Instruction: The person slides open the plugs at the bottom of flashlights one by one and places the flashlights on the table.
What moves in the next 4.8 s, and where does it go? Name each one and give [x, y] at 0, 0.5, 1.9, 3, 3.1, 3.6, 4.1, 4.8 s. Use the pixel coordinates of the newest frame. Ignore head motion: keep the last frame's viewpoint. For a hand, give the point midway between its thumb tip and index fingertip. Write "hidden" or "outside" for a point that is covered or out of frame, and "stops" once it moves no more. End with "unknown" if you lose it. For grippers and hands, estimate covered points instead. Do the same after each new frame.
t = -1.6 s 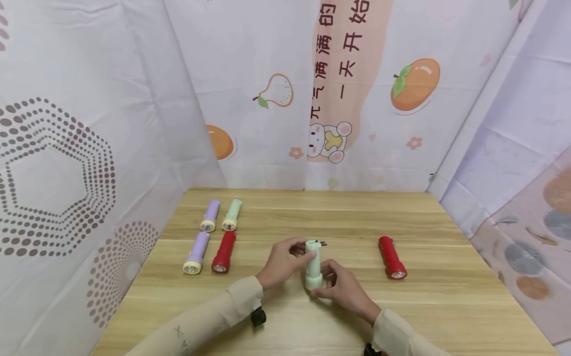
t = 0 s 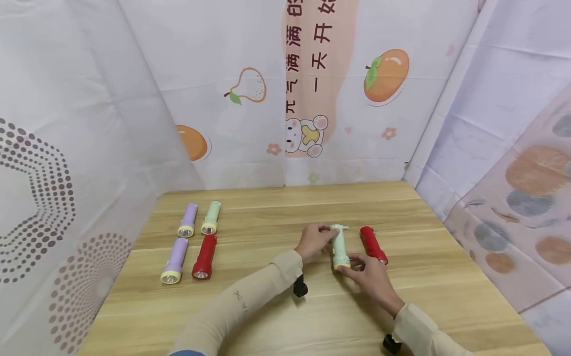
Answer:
pale green flashlight: [339, 247] [348, 247] [352, 248] [348, 251] stops
left hand: [336, 231] [345, 232] [348, 238] [290, 267] [286, 273] [277, 275] [249, 252] [201, 235]
right hand: [341, 265] [351, 264] [355, 260] [315, 276] [310, 281] [299, 286] [284, 274] [235, 273]

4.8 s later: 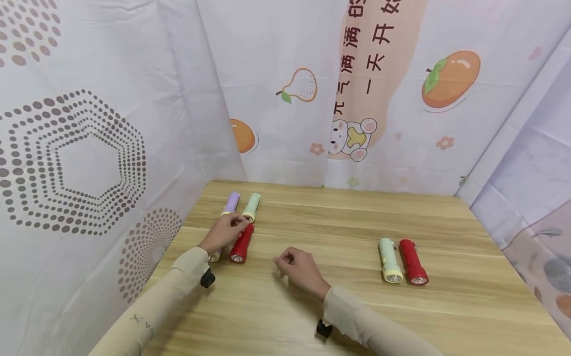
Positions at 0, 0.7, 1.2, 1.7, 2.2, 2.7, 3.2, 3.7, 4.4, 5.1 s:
red flashlight: [243, 243] [243, 243] [243, 243] [243, 242] [243, 242] [244, 242] [248, 240] [258, 237] [280, 239] [302, 247]
left hand: [244, 225] [241, 223] [245, 228] [245, 229] [245, 228] [245, 226] [248, 223] [256, 218] [278, 220] [300, 231]
right hand: [274, 264] [248, 256] [241, 256] [240, 255] [239, 257] [239, 259] [243, 258] [254, 253] [278, 256] [300, 265]

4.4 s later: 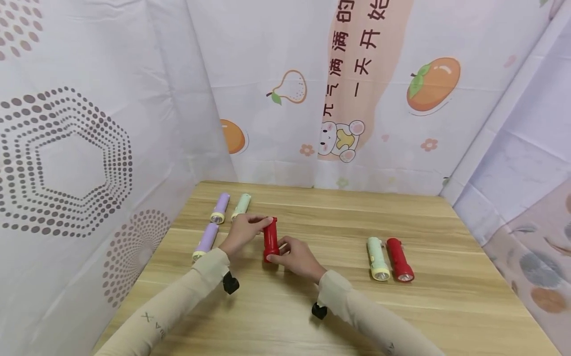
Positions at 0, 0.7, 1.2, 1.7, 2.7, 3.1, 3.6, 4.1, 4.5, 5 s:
red flashlight: [270, 239] [292, 248] [301, 255] [305, 263] stops
left hand: [268, 220] [290, 231] [300, 242] [306, 252] stops
right hand: [268, 257] [290, 265] [298, 271] [299, 270] [303, 275] stops

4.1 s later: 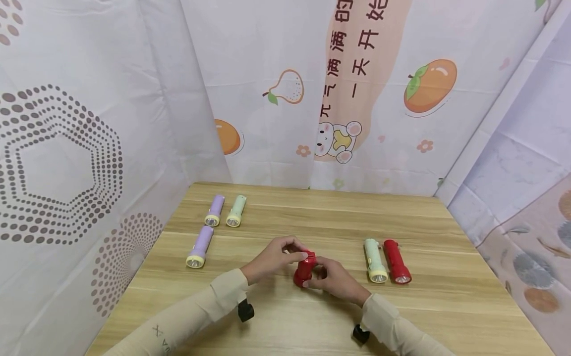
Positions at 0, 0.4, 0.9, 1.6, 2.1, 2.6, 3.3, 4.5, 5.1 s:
red flashlight: [304, 270] [304, 269] [304, 269] [303, 271] [303, 270] [303, 270] [302, 269] [311, 257] [325, 255]
left hand: [305, 256] [305, 256] [306, 256] [306, 257] [306, 263] [306, 263] [303, 256] [308, 238] [322, 236]
right hand: [300, 278] [300, 278] [300, 277] [300, 278] [299, 278] [298, 277] [300, 284] [312, 277] [326, 275]

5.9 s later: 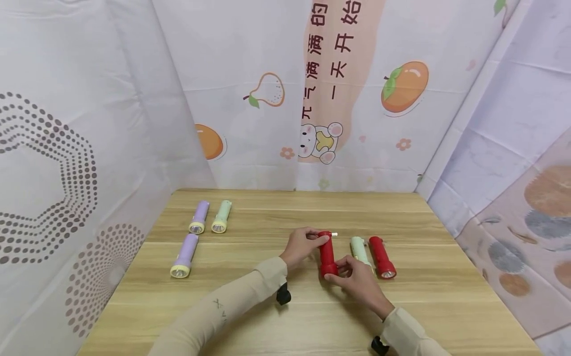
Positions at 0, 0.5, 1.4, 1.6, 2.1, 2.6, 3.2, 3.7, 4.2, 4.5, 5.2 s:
left hand: [325, 238] [330, 240] [333, 244] [333, 244] [332, 244] [320, 244] [296, 255] [288, 266] [282, 264] [274, 256] [258, 238]
right hand: [329, 275] [333, 276] [338, 273] [339, 274] [341, 272] [338, 263] [318, 268] [307, 278] [300, 280] [292, 277] [273, 267]

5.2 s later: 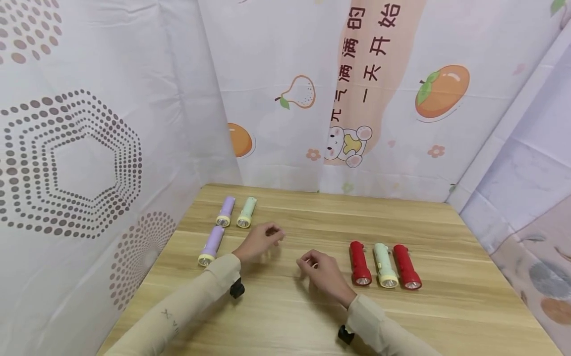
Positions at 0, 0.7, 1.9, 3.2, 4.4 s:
left hand: [282, 236] [268, 220] [247, 206] [238, 203] [245, 205]
right hand: [295, 265] [281, 259] [263, 244] [250, 226] [241, 225]

